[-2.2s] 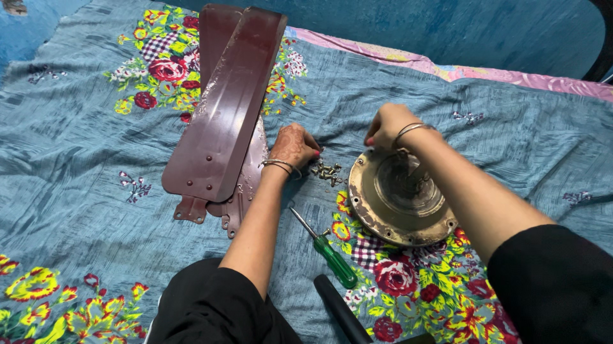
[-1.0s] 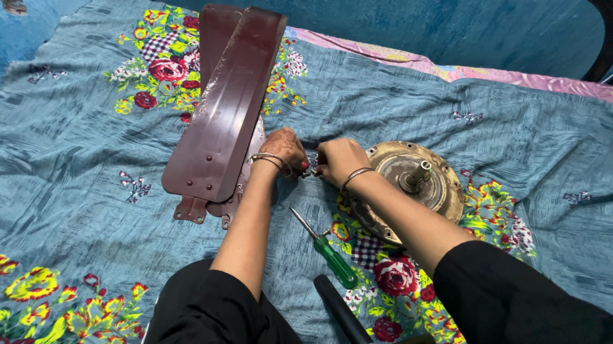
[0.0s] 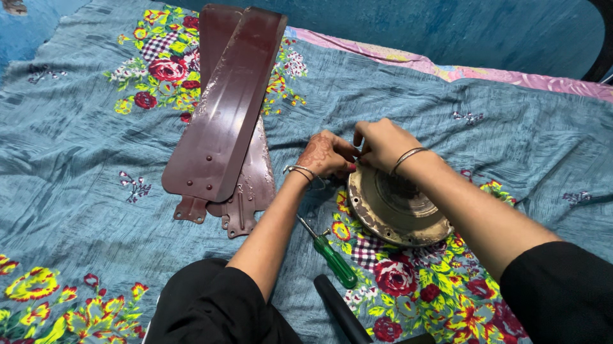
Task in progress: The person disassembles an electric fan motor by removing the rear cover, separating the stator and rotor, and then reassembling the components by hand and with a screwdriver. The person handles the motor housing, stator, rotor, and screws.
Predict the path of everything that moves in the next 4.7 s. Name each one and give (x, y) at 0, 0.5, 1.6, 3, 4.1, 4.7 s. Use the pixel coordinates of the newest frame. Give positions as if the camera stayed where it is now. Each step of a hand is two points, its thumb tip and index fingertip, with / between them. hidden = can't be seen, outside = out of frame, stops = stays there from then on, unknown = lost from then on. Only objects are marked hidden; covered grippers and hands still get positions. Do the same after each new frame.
left hand: (353, 168)/(357, 153) (351, 167)/(353, 156) (350, 169)/(353, 154) (349, 170)/(352, 153) (302, 156)/(311, 146) (296, 156)/(305, 147)
right hand: (364, 162)/(361, 145) (357, 164)/(356, 145) (361, 162)/(360, 157) (365, 164)/(361, 156) (363, 161)/(362, 162) (365, 163)/(370, 161)

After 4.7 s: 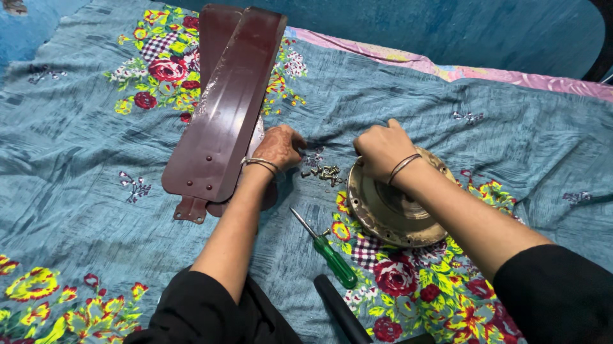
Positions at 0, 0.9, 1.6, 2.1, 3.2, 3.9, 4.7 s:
left hand: (297, 155)/(306, 146) (307, 156)/(314, 148) (297, 158)/(307, 152) (295, 164)/(302, 155) (379, 145)/(380, 138) (408, 150)/(407, 141) (397, 113)/(394, 107)
right hand: (366, 162)/(370, 160) (353, 162)/(369, 164) (344, 144)/(353, 144) (319, 162)/(315, 157) (412, 130)/(414, 123) (453, 144)/(456, 137) (437, 142)/(439, 138)

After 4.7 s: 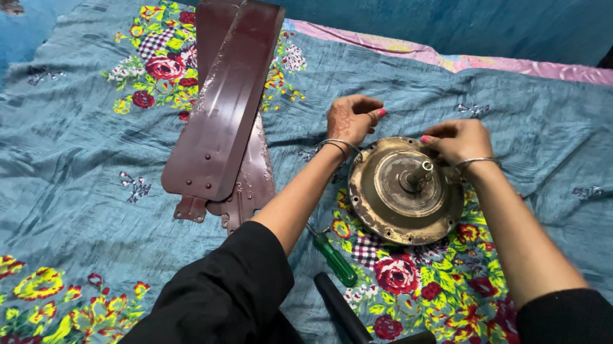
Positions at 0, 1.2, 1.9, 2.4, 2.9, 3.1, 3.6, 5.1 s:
left hand: (384, 112)/(381, 106) (411, 127)/(401, 107) (401, 141)/(401, 131) (400, 144)/(406, 132) (400, 144)/(406, 133) (401, 144)/(406, 131) (397, 142)/(399, 130) (396, 140)/(396, 133)
right hand: (425, 140)/(427, 136) (416, 132)/(412, 118) (411, 137)/(415, 129) (415, 134)/(420, 130) (413, 139)/(418, 133) (412, 140)/(417, 133) (408, 142)/(413, 133) (425, 139)/(414, 137)

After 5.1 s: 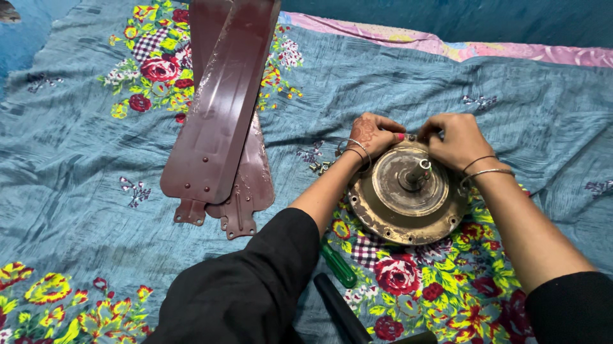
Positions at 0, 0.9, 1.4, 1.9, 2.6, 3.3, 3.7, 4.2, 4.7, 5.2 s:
right hand: (432, 135)/(420, 133) (434, 142)/(417, 130) (432, 140)/(414, 125) (418, 136)/(414, 124) (414, 135)/(415, 129) (433, 140)/(419, 129) (435, 141)/(423, 136) (432, 140)/(420, 135) (435, 138)/(418, 129) (436, 138)/(421, 129)

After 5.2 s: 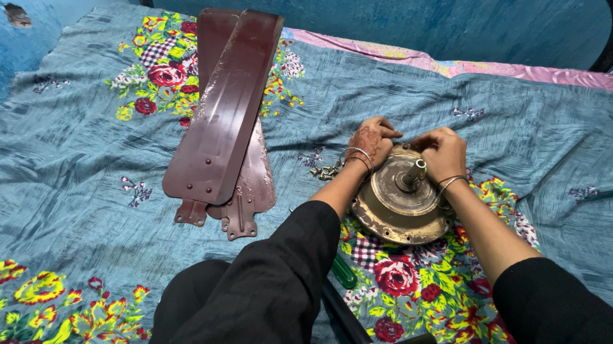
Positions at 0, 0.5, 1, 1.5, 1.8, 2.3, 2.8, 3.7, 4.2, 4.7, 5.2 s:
left hand: (390, 140)/(403, 139) (388, 140)/(404, 137) (390, 141)/(403, 140) (383, 138)/(397, 129) (386, 138)/(393, 136) (395, 152)/(392, 146) (387, 170)/(387, 151) stops
right hand: (430, 148)/(415, 139) (429, 148)/(413, 137) (428, 150)/(415, 144) (420, 144)/(415, 140) (408, 144)/(416, 143) stops

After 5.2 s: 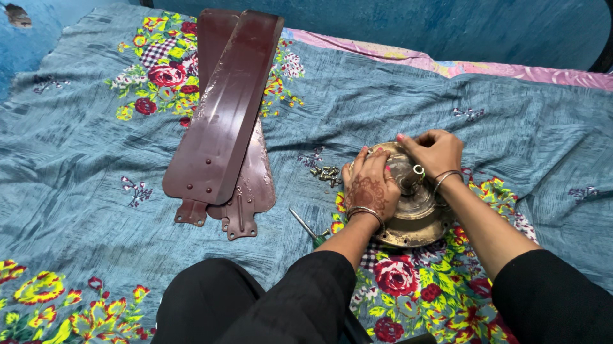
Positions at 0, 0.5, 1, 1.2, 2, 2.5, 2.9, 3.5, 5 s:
right hand: (403, 142)/(420, 147) (400, 144)/(416, 145) (401, 143)/(408, 137) (401, 141)/(412, 137) (401, 146)/(418, 148) (429, 146)/(413, 139) (429, 146)/(417, 141) (405, 140)/(410, 137) (412, 124)/(423, 126)

